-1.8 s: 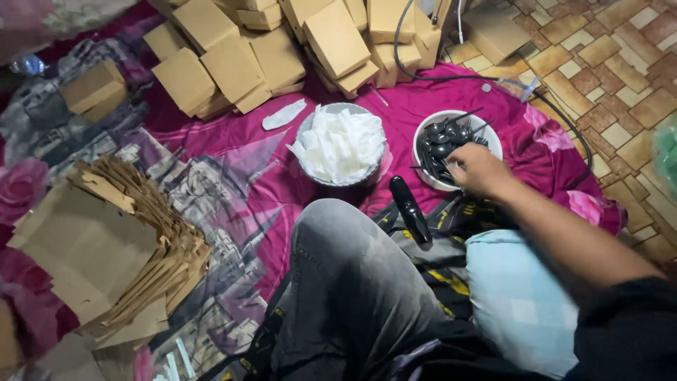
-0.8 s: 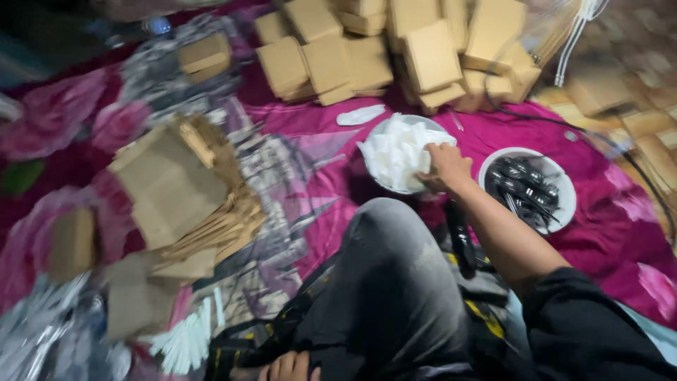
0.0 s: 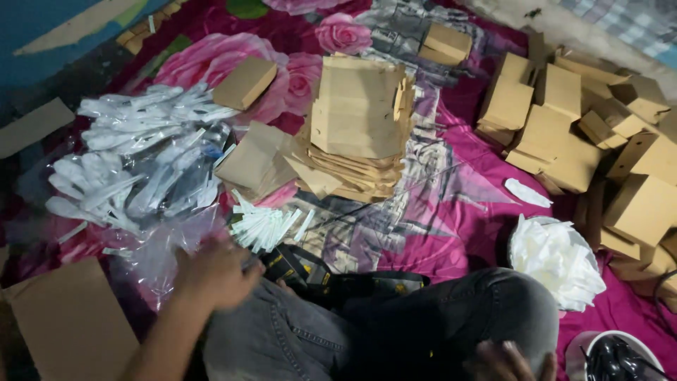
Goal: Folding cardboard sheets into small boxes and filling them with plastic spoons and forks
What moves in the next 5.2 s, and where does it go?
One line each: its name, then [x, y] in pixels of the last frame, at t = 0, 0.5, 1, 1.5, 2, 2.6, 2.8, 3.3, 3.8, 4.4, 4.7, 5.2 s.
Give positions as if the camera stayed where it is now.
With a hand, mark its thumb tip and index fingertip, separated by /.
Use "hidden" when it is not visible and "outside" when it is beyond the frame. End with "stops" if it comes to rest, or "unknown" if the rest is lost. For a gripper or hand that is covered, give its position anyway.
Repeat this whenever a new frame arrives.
brown die-cut cardboard box sheet: [357, 108] [359, 107] [355, 94] [493, 291] [461, 372] outside outside outside outside outside outside outside
left hand: [264, 263]/[244, 253] [322, 139]/[310, 140] [321, 94]/[315, 106] [425, 281]/[412, 278] outside outside outside outside outside outside outside outside

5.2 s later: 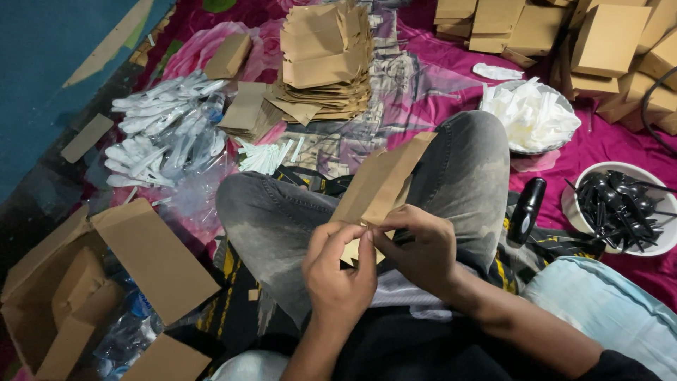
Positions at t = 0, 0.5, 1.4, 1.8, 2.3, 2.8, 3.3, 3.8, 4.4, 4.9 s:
brown die-cut cardboard box sheet: [379, 190] [379, 187] [395, 190] [406, 192] [367, 210] [323, 216] [316, 215] [305, 213] [304, 216] [309, 215]
black remote control: [526, 211] [526, 211] [526, 211] [526, 211] [526, 211] [530, 206] [514, 197] [517, 197] [528, 165] [529, 163]
left hand: [364, 234]/[365, 229] [370, 236]/[366, 228] [373, 236]/[368, 231] [378, 235]/[363, 230] [322, 237]/[320, 238] [251, 232]/[245, 240] [250, 233]/[243, 236] [238, 236]/[231, 240] [240, 237]/[238, 245] [243, 235]/[241, 239]
right hand: [370, 229]/[377, 231] [376, 226]/[379, 228] [376, 231]/[375, 229] [381, 245]/[370, 227] [421, 229]/[421, 234] [509, 213]/[544, 209] [504, 207]/[522, 175] [510, 207]/[524, 180] [526, 163]/[545, 130] [529, 153]/[540, 123]

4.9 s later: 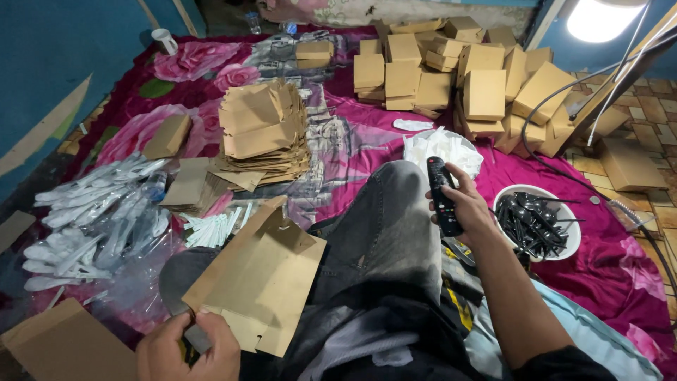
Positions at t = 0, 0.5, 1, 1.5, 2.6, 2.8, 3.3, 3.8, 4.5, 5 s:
brown die-cut cardboard box sheet: [259, 277] [260, 276] [260, 278] [260, 279] [259, 279] [259, 279] [261, 282] [274, 286] [309, 286] [313, 286]
black remote control: [444, 197] [448, 198] [441, 201] [442, 201] [446, 199] [446, 199] [448, 202] [455, 219] [467, 247] [467, 247]
left hand: [192, 312]/[190, 316] [193, 313]/[187, 317] [192, 310]/[186, 316] [193, 312]/[186, 318] [194, 311]/[185, 320] [194, 313]/[185, 319] [193, 315]/[188, 319] [197, 313]/[192, 315] [316, 246]/[321, 233] [303, 255]/[305, 251]
right hand: [443, 188]/[446, 163] [446, 191]/[450, 163] [439, 198]/[443, 169] [441, 197]/[445, 168] [446, 193]/[452, 169] [447, 193]/[451, 168] [446, 195]/[453, 172] [406, 209]/[410, 173] [328, 238]/[328, 231] [325, 242]/[323, 238]

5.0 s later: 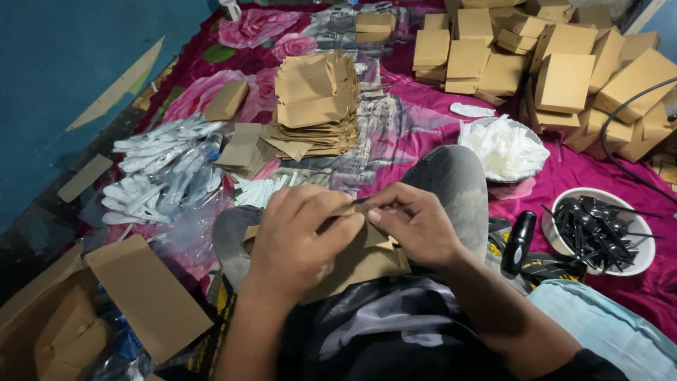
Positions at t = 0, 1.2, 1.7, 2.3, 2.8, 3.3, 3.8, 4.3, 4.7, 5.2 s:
brown die-cut cardboard box sheet: [354, 254] [315, 238] [308, 242] [310, 242] [310, 244] [305, 246] [321, 237] [326, 238] [301, 233] [320, 237]
left hand: [351, 221]/[354, 217] [354, 240]/[347, 240] [351, 247]/[348, 244] [356, 262]/[353, 248] [358, 253]/[354, 250] [340, 261]/[343, 264] [341, 261]/[332, 259] [319, 244]/[309, 242] [255, 241]/[233, 239] [284, 238]/[266, 224]
right hand: [370, 214]/[368, 210] [370, 233]/[369, 234] [365, 237]/[367, 240] [364, 241]/[371, 237] [363, 245]/[369, 241] [368, 255]/[354, 253] [358, 260]/[373, 246] [362, 276]/[364, 241] [362, 292]/[363, 223] [371, 247]/[364, 240]

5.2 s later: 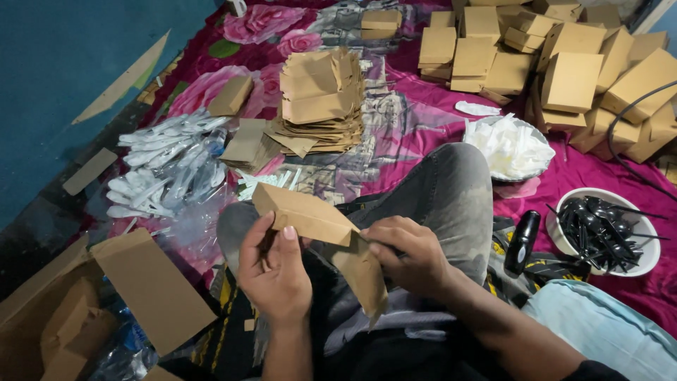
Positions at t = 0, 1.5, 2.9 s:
brown die-cut cardboard box sheet: [323, 231] [343, 219] [332, 216]
left hand: [288, 231]/[270, 217] [354, 243]/[335, 222] [340, 234]/[329, 226]
right hand: [373, 241]/[366, 234] [358, 270]/[358, 233] [373, 237]/[374, 229]

